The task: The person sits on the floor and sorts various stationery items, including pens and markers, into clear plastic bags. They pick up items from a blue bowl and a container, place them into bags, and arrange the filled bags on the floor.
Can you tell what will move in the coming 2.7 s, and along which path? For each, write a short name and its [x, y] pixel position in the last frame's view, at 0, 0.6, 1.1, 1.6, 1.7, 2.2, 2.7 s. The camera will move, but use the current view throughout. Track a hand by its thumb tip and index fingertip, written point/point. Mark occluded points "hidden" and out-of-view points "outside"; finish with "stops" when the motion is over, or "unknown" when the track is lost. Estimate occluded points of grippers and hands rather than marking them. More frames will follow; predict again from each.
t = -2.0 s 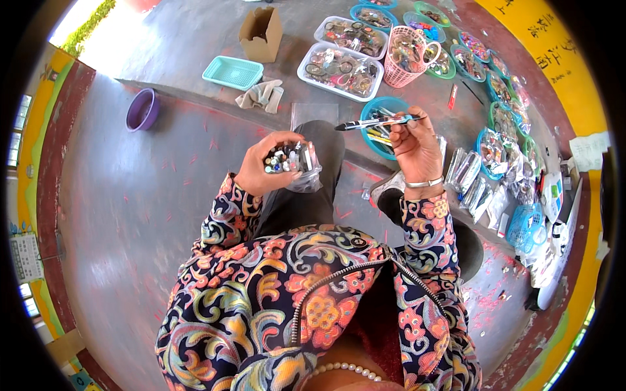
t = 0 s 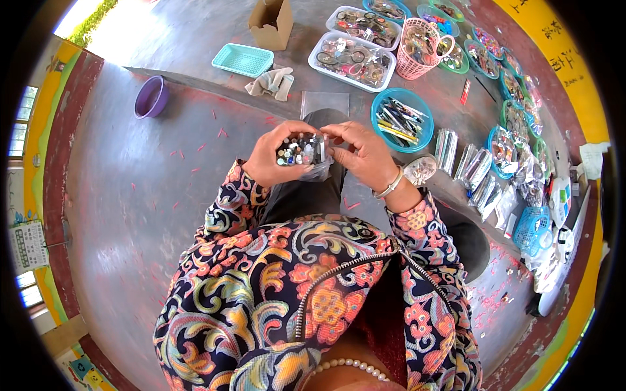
pale pink pen: hidden hidden [376, 106] [380, 101] [384, 102] [404, 130] [393, 118]
right hand: [336, 147]/[331, 127] [335, 156]/[333, 146] [422, 107]/[417, 98] [418, 106]/[413, 111] [419, 107]/[413, 113] [422, 140]/[420, 140] [351, 137]/[348, 122]

